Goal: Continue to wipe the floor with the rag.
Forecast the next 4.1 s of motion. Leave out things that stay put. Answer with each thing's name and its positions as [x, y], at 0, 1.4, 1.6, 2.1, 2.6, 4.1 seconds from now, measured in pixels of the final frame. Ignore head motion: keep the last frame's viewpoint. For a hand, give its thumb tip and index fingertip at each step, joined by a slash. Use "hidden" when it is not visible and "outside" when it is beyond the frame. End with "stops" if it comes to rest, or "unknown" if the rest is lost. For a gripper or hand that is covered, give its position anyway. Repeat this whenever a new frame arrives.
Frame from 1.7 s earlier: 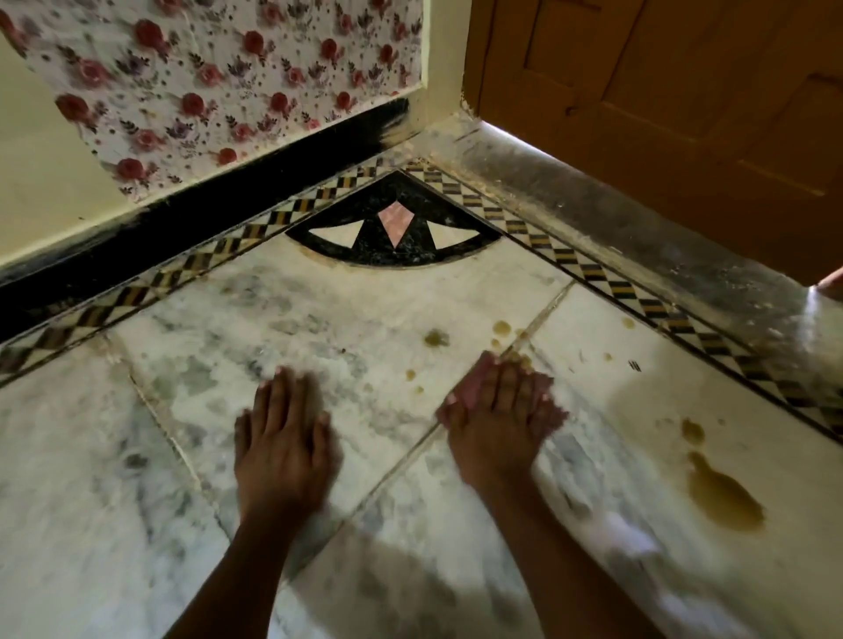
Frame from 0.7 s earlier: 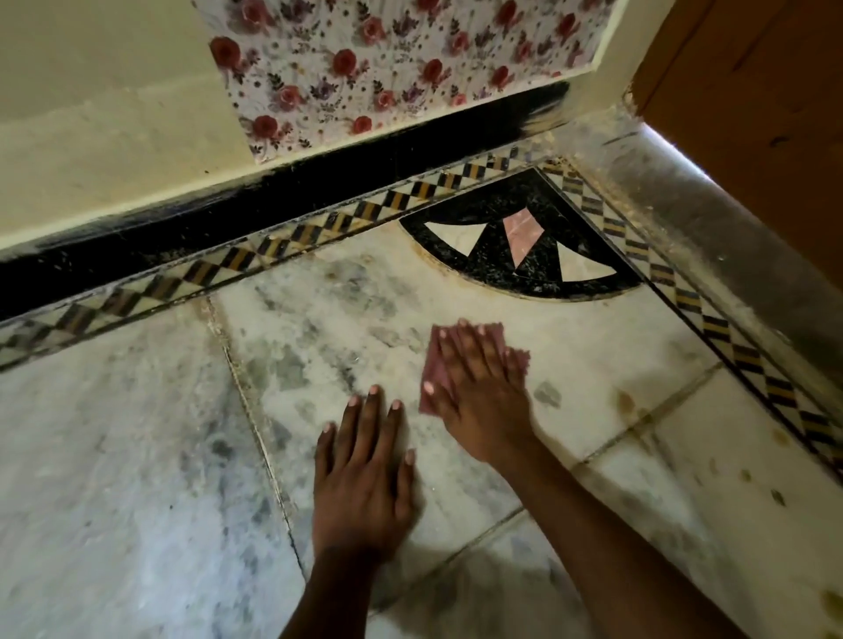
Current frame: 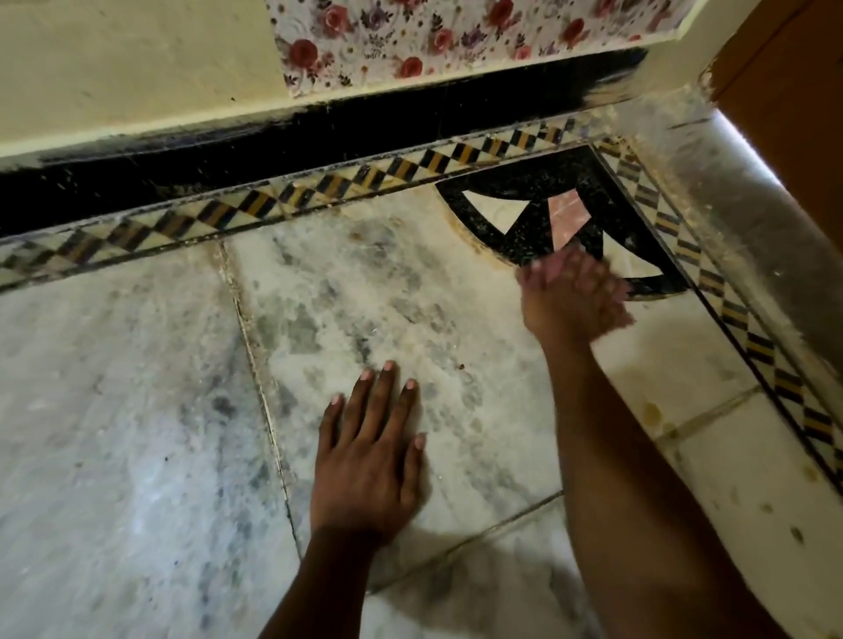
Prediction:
dark pink rag: [580, 290] [619, 333] [617, 288] [539, 408] [519, 419] [688, 534]
left hand: [413, 438]/[406, 380] [415, 437]/[405, 378] [414, 438]/[404, 379] [417, 439]/[408, 380] [417, 439]/[407, 381] [462, 498]/[462, 431]
right hand: [540, 263]/[585, 251] [567, 319]/[616, 291] [571, 270]/[603, 243] [646, 369]/[644, 359] [498, 432]/[510, 378] [679, 537]/[704, 492]

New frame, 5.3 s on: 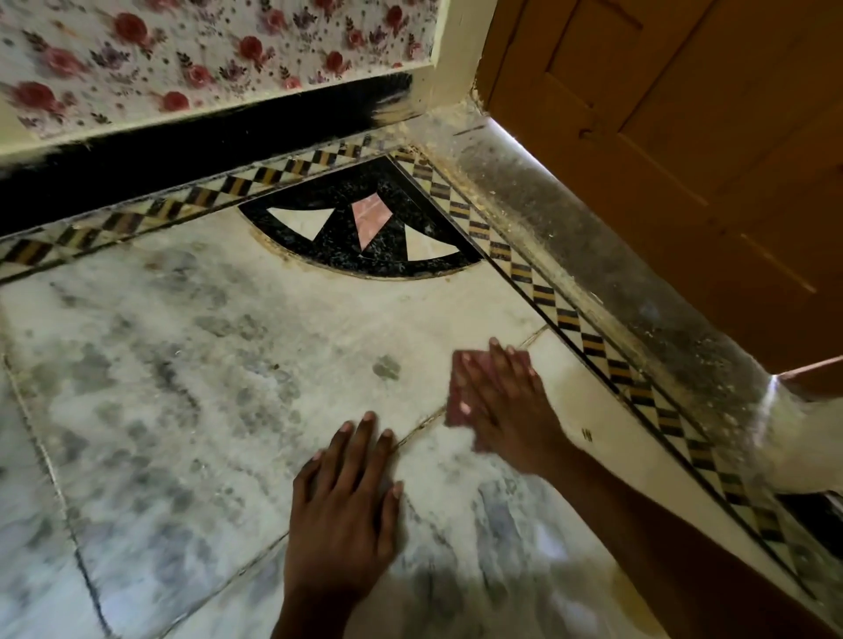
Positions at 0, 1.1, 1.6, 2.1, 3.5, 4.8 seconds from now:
dark pink rag: [486, 395] [584, 431] [599, 450] [638, 500] [760, 630] [647, 608]
left hand: [391, 488]/[384, 433] [396, 492]/[389, 441] [480, 575]/[443, 494] outside/[495, 563] outside/[501, 568] outside/[500, 569]
right hand: [466, 416]/[471, 354] [549, 431]/[591, 391] [560, 452]/[595, 405] [594, 505]/[638, 452] outside/[757, 575] outside/[635, 576]

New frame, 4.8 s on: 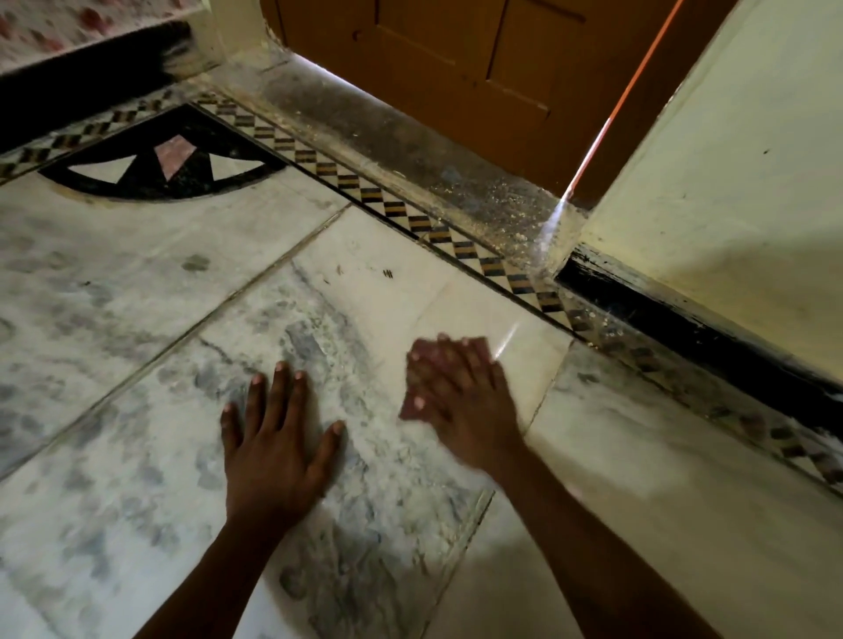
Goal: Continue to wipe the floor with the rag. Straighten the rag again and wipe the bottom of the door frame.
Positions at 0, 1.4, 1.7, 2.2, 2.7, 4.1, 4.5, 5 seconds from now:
dark pink rag: [445, 381] [346, 477] [364, 492] [392, 498] [395, 471] [371, 523] [406, 516] [397, 494]
left hand: [335, 423]/[298, 373] [323, 425]/[361, 449] [344, 429]/[365, 455] [387, 427]/[408, 449] [313, 370]/[310, 413] [273, 471]/[378, 461] [361, 503]/[347, 440] [343, 478]/[349, 447]
right hand: [425, 403]/[423, 355] [369, 472]/[346, 440] [382, 487]/[380, 444] [424, 441]/[400, 461] [461, 434]/[475, 444] [377, 509]/[379, 448] [436, 463]/[434, 431] [422, 487]/[436, 462]

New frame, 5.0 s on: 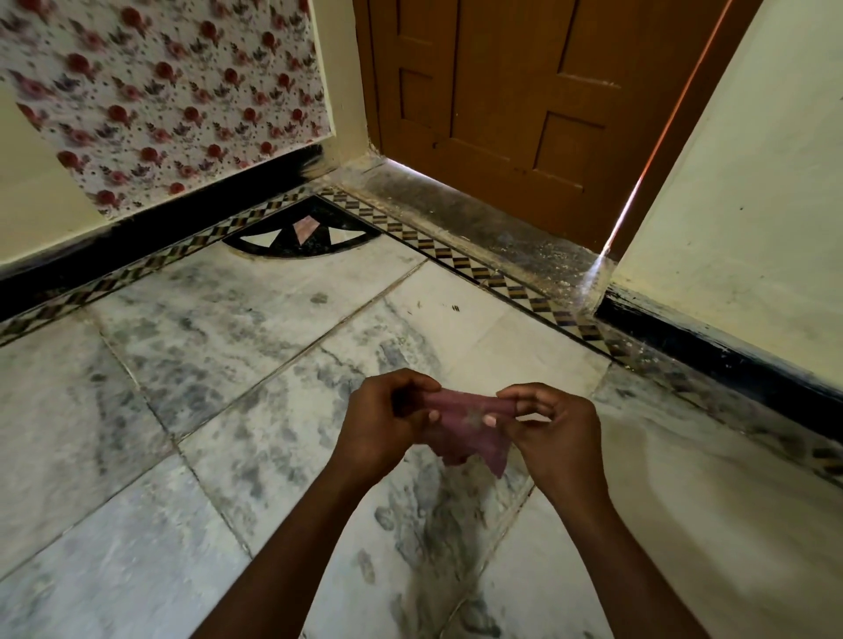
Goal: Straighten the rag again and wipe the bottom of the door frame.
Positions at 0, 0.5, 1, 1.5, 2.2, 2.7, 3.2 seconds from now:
dark pink rag: [468, 427] [463, 394] [409, 235] hidden hidden hidden outside
left hand: [431, 419]/[437, 393] [435, 355]/[424, 362] [387, 201]/[385, 194] unknown
right hand: [485, 423]/[495, 401] [490, 356]/[502, 363] [439, 216]/[445, 195] unknown

